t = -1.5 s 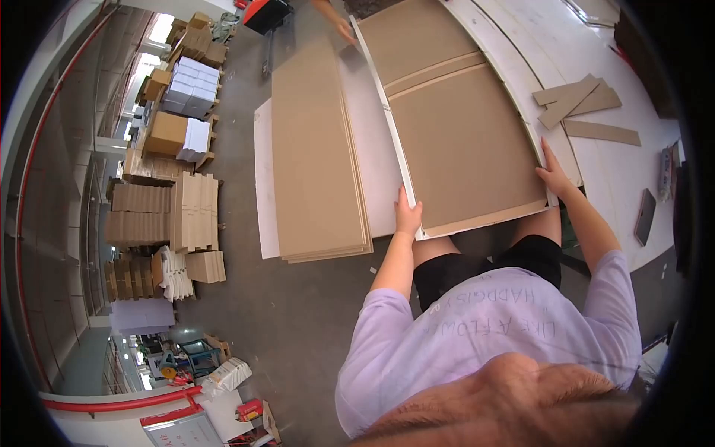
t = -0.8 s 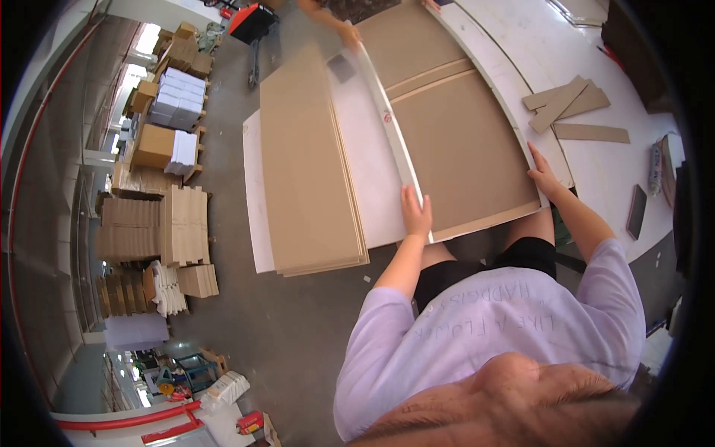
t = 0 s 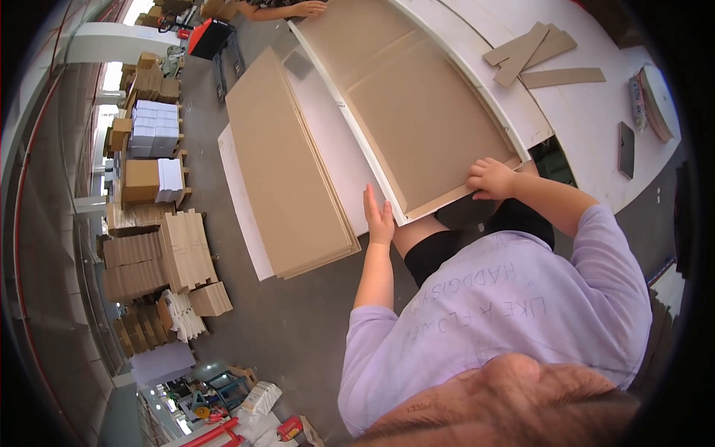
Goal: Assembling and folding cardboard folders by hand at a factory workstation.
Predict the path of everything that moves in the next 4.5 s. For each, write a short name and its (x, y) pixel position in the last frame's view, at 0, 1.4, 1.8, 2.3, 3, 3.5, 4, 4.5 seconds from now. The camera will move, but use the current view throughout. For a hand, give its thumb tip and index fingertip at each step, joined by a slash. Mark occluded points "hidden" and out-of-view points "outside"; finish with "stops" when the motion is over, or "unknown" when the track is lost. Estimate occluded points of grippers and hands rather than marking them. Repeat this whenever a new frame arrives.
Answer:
brown cardboard folder with spine: (404, 98) (380, 46) (375, 47) (365, 60) (350, 32) (347, 24) (351, 17) (346, 17)
left hand: (388, 201)/(367, 186) (316, 153)/(310, 150) (308, 147)/(295, 151) (313, 143)/(310, 147) (288, 91)/(283, 88) (297, 72)/(286, 74) (340, 49)/(334, 41) (336, 39)/(329, 40)
right hand: (478, 201)/(473, 192) (500, 61)/(500, 54) (500, 50)/(501, 44) (507, 39)/(504, 38) (334, 63)/(322, 53) (320, 62)/(317, 49) (362, 27)/(347, 13) outside

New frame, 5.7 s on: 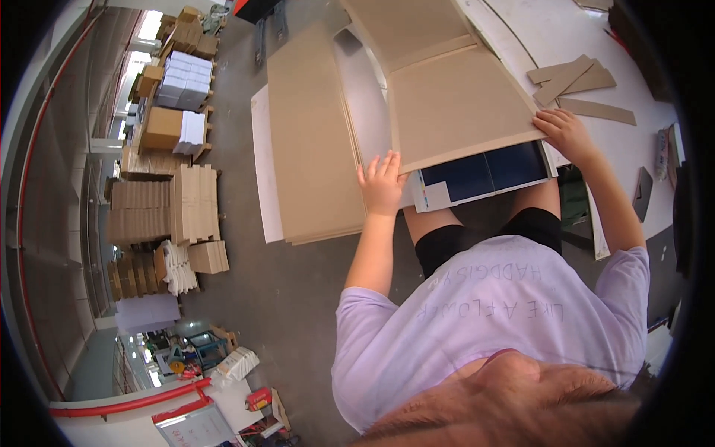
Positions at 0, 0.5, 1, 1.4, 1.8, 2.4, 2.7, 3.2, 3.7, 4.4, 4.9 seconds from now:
brown cardboard folder with spine: (445, 76) (446, 76) (418, 41) (268, 118) (310, 130) stops
left hand: (407, 171)/(400, 155) (468, 170)/(469, 144) (416, 127)/(415, 108) (284, 197)/(293, 191) (320, 213)/(325, 208) (331, 221)/(318, 232) (373, 187)/(347, 180) (390, 161)/(372, 139) (375, 126)/(352, 113) (366, 111)/(343, 102) (376, 129)/(357, 114)
right hand: (545, 140)/(537, 119) (547, 147)/(538, 123) (588, 166)/(597, 149) (592, 169)/(601, 154) (593, 170)/(601, 153) unknown

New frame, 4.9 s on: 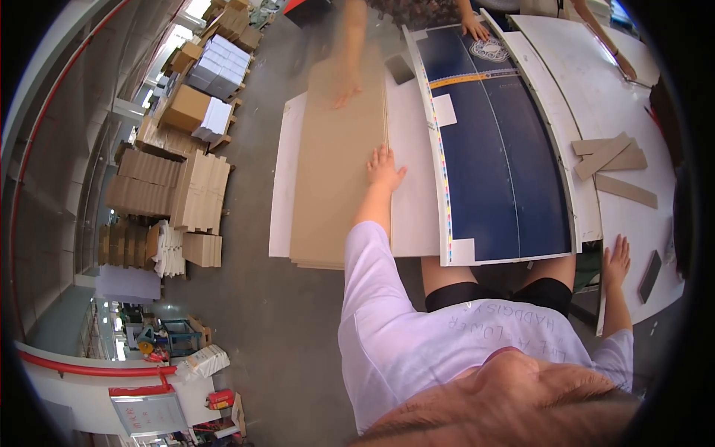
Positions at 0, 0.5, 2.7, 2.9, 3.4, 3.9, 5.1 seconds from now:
left hand: (405, 168)/(388, 148) (427, 250)/(423, 230) (427, 237)/(414, 219) (405, 217)/(383, 199) (392, 218)/(378, 194) (420, 289)/(418, 280) (463, 202)/(460, 190)

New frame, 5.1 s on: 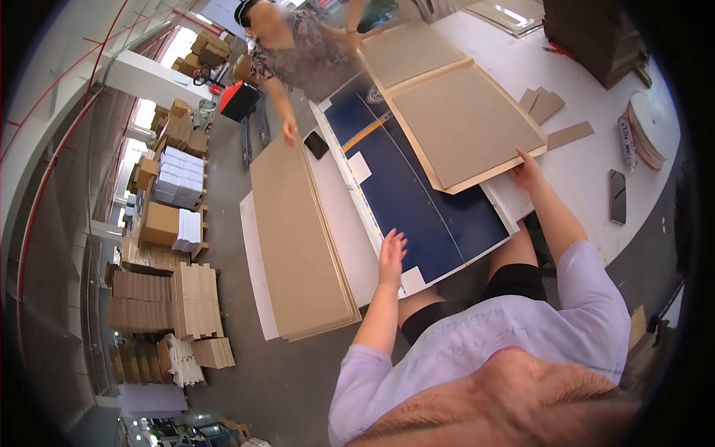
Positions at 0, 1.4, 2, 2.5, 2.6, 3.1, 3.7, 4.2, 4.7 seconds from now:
two-panel brown cardboard folder: (447, 103) (397, 171) (392, 170) (398, 171) (401, 172) (405, 177) (405, 180) (408, 174) (408, 174)
left hand: (395, 241)/(394, 231) (378, 269)/(378, 260) (375, 274)/(374, 263) (389, 267)/(387, 260) (393, 267)/(390, 260) (396, 275)/(389, 265) (412, 252)/(394, 235) (422, 238)/(408, 220) (435, 229)/(425, 208)
right hand: (519, 147)/(513, 150) (489, 202)/(484, 182) (487, 205)/(478, 187) (501, 202)/(488, 197) (505, 203)/(491, 198) (499, 213)/(492, 202) (486, 209)/(482, 196) (500, 226)/(495, 224) (514, 140)/(492, 115)

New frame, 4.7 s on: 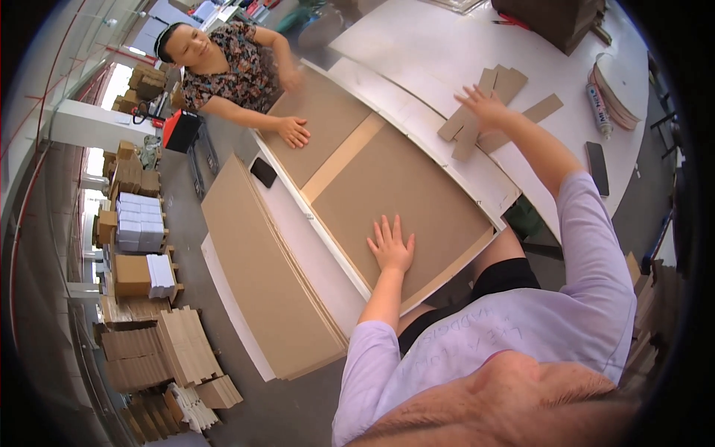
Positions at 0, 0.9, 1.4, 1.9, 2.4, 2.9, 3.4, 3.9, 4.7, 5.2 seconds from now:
long cardboard strip: (476, 115) (501, 124) (603, 165) (607, 168) (600, 178) (533, 122) (521, 127) stops
left hand: (411, 237)/(396, 217) (405, 233)/(389, 214) (395, 225)/(381, 207) unknown
right hand: (482, 127)/(454, 102) (495, 140)/(482, 136) (590, 183)/(583, 170) (597, 186)/(591, 174) (594, 197)/(590, 187) (536, 149)/(522, 129) (539, 231)/(531, 206) unknown

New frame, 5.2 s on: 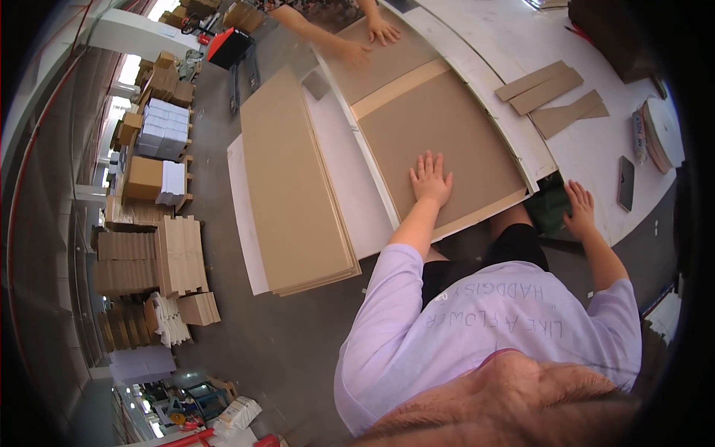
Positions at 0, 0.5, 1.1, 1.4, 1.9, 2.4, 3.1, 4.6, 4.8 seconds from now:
cardboard spine strip: hidden hidden outside outside (368, 43) (376, 67) (381, 82) hidden (380, 82)
left hand: (450, 176)/(438, 154) (447, 189)/(437, 167) (452, 199)/(442, 177) (449, 187)/(439, 167) (383, 95)/(384, 94) (388, 101)/(396, 101) unknown
right hand: (570, 214)/(568, 185) (538, 60)/(540, 60) (500, 5)/(491, 16) (439, 16)/(435, 29) (423, 78)/(423, 84) (435, 85)/(414, 76) (420, 85)/(403, 79) unknown

